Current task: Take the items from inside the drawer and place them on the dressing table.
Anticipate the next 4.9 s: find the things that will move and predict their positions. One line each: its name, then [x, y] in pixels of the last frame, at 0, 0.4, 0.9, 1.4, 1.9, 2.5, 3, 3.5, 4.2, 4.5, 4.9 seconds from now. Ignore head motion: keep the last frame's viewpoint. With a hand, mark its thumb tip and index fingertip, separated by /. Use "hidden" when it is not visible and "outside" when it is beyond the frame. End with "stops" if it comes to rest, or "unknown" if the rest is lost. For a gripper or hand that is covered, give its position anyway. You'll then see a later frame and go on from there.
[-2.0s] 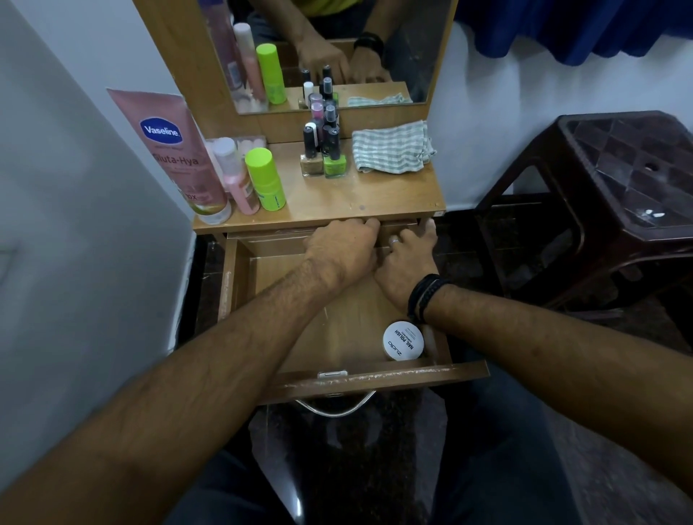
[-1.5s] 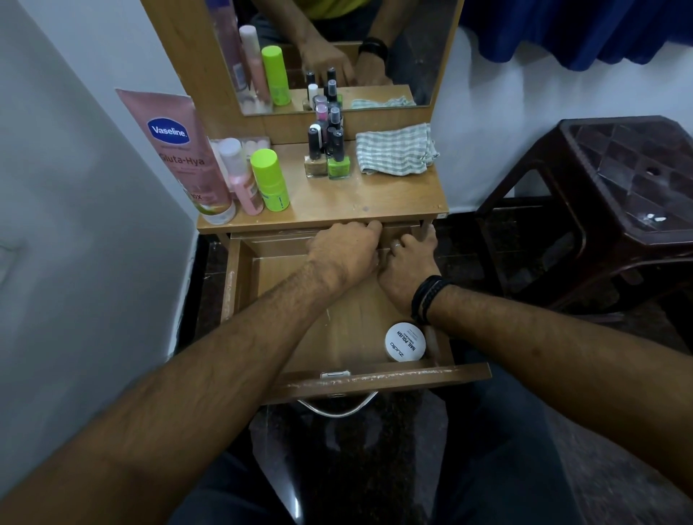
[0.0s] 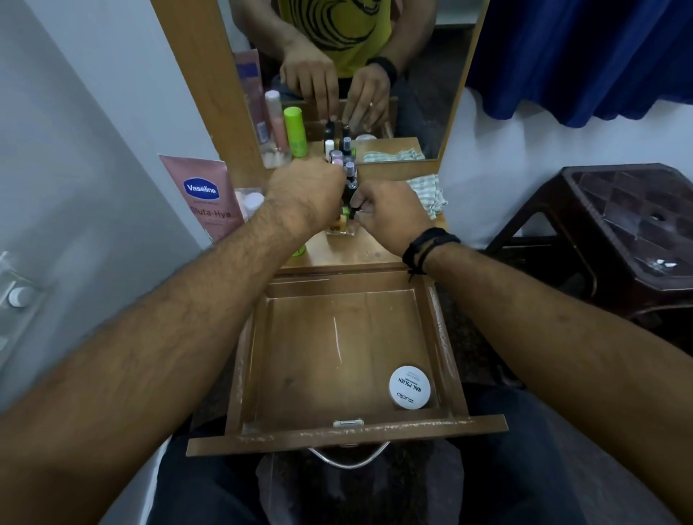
white round jar: [409, 388] [409, 388] [409, 388] [409, 388] [409, 388] [403, 375] [363, 253] [346, 244] stops
green and white checked cloth: [426, 195] [426, 195] [426, 195] [426, 195] [426, 195] [426, 195] [426, 195] [426, 195] [403, 193] [406, 199] [421, 269]
left hand: [329, 191]/[329, 181] [321, 190]/[323, 182] [329, 191]/[324, 174] [380, 256]/[369, 249] [402, 385]/[392, 381] [397, 361]/[396, 359] [349, 252]/[344, 248] [340, 252]/[332, 231] [393, 235]/[396, 217] [391, 245]/[397, 220] [399, 274]/[400, 248]
right hand: [363, 216]/[355, 209] [360, 208]/[353, 202] [353, 218]/[352, 203] [378, 264]/[389, 268] [410, 400]/[415, 383] [403, 375]/[416, 358] [346, 274]/[359, 249] [352, 258]/[353, 240] [402, 222]/[400, 197] [408, 216]/[401, 208] [419, 266]/[422, 258]

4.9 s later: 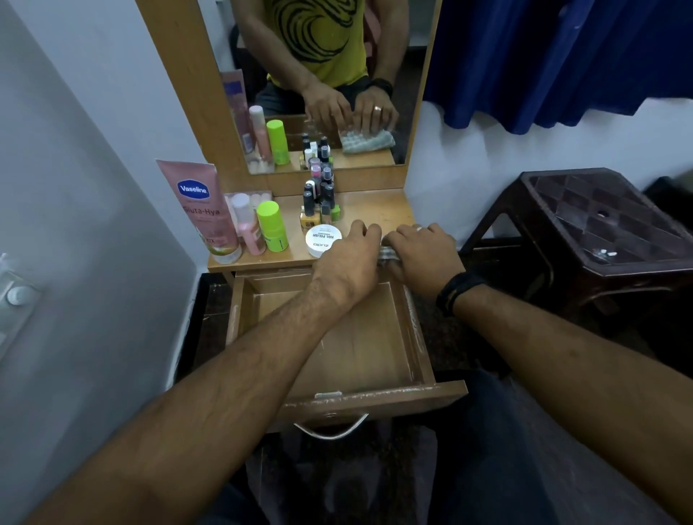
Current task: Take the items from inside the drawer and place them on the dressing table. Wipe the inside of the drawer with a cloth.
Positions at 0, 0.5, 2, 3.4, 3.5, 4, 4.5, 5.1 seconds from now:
green and white checked cloth: [388, 253] [346, 312] [297, 303] [299, 310] [271, 313] [253, 302] [267, 375] [384, 373]
left hand: [371, 262]/[372, 239] [338, 317]/[332, 302] [241, 333]/[233, 332] [231, 334]/[231, 333] [231, 334]/[231, 334] [236, 335]/[237, 335] stops
right hand: [388, 254]/[392, 248] [349, 314]/[345, 302] [308, 314]/[309, 299] [319, 318]/[315, 309] [286, 318]/[285, 309] [250, 306]/[254, 302] [271, 372]/[264, 374] [375, 371]/[382, 370]

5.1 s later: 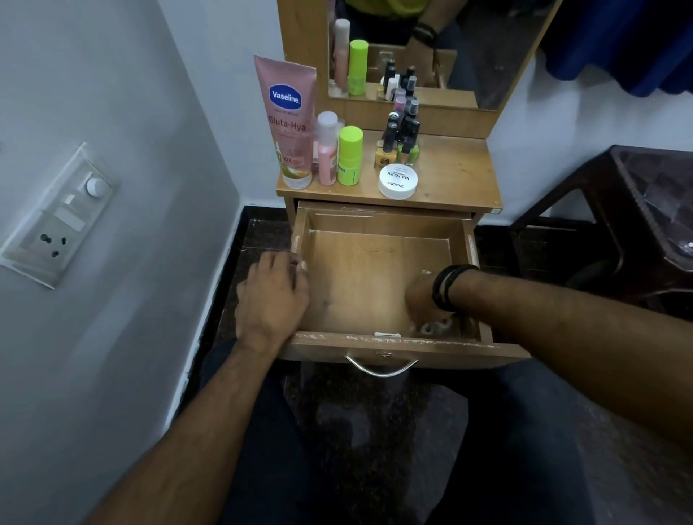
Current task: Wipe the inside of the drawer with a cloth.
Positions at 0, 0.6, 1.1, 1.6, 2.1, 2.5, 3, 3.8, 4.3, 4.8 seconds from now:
green and white checked cloth: [436, 326] [427, 242] [450, 294] [466, 319] [445, 277] [481, 306] [474, 293] [466, 238] [466, 242] [537, 327]
right hand: [426, 323]/[431, 323] [437, 283]/[437, 243] [457, 299]/[450, 271] [466, 316]/[459, 300] [450, 314]/[438, 284] [478, 324]/[469, 319] [453, 311]/[462, 310] [458, 260]/[454, 232] [461, 261]/[449, 246] [535, 355]/[521, 320]

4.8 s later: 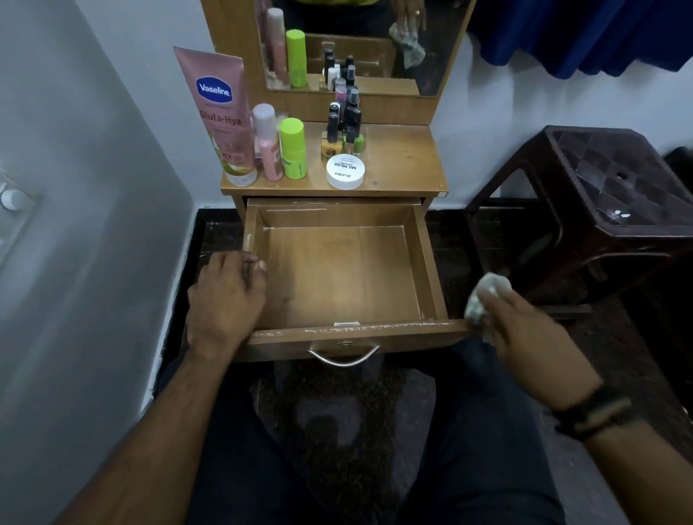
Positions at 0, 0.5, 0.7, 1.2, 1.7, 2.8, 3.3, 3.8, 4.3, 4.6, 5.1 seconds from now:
green and white checked cloth: [485, 300] [477, 313] [462, 313] [348, 317] [361, 313] [244, 290] [237, 236] [245, 280] [259, 218] [270, 269] [275, 300]
left hand: [261, 265]/[257, 265] [259, 255]/[253, 263] [257, 254]/[251, 261] [257, 251]/[252, 259] [173, 243]/[207, 244] [189, 245]/[197, 244] [199, 246]/[208, 248] [208, 247]/[218, 251] [214, 247]/[222, 253] stops
right hand: [486, 326]/[471, 294] [485, 357]/[471, 310] [461, 380]/[445, 337] [337, 370]/[324, 340] [355, 358]/[344, 329] [244, 293]/[226, 280] [240, 268]/[230, 266] [248, 317]/[250, 324] [267, 221]/[257, 209] [271, 268]/[262, 253] [279, 294]/[263, 291]

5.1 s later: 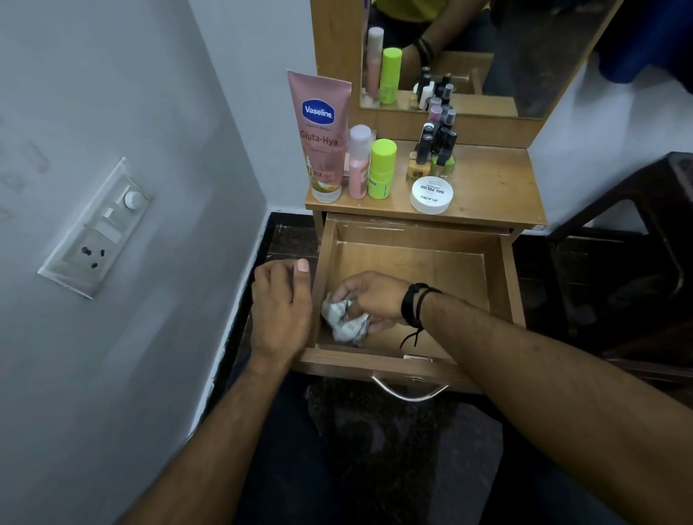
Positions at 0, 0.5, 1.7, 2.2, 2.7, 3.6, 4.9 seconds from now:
green and white checked cloth: [344, 320] [344, 242] [395, 246] [464, 241] [394, 235] [483, 239] [458, 347]
left hand: [301, 265]/[302, 273] [318, 273]/[316, 276] [321, 274]/[319, 277] [323, 273]/[320, 276] [327, 274]/[322, 280] stops
right hand: [348, 315]/[334, 310] [339, 239]/[341, 235] [406, 242]/[403, 239] [449, 237]/[450, 236] [368, 238]/[376, 228] [463, 252]/[466, 233] [427, 346]/[448, 349]

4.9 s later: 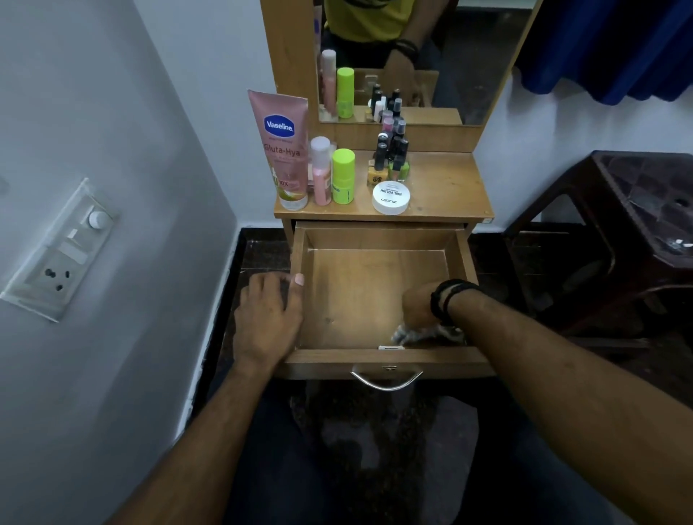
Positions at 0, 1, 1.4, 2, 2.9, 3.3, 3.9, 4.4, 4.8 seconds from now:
green and white checked cloth: [427, 334] [286, 334] [376, 338] [416, 337] [415, 260] [416, 255] [474, 220] [451, 162] [451, 162]
left hand: [297, 279]/[292, 286] [249, 265]/[266, 267] [283, 270]/[286, 277] [300, 276]/[291, 282] [404, 249]/[395, 244] [407, 248]/[395, 243] [473, 210]/[468, 213] [464, 199]/[446, 197] [457, 195]/[440, 188]
right hand: [399, 336]/[418, 337] [282, 336]/[287, 350] [384, 332]/[388, 352] [414, 341]/[426, 353] [439, 263]/[418, 242] [432, 240]/[420, 231] [494, 215]/[504, 219] [468, 202]/[469, 191] [463, 196]/[455, 188]

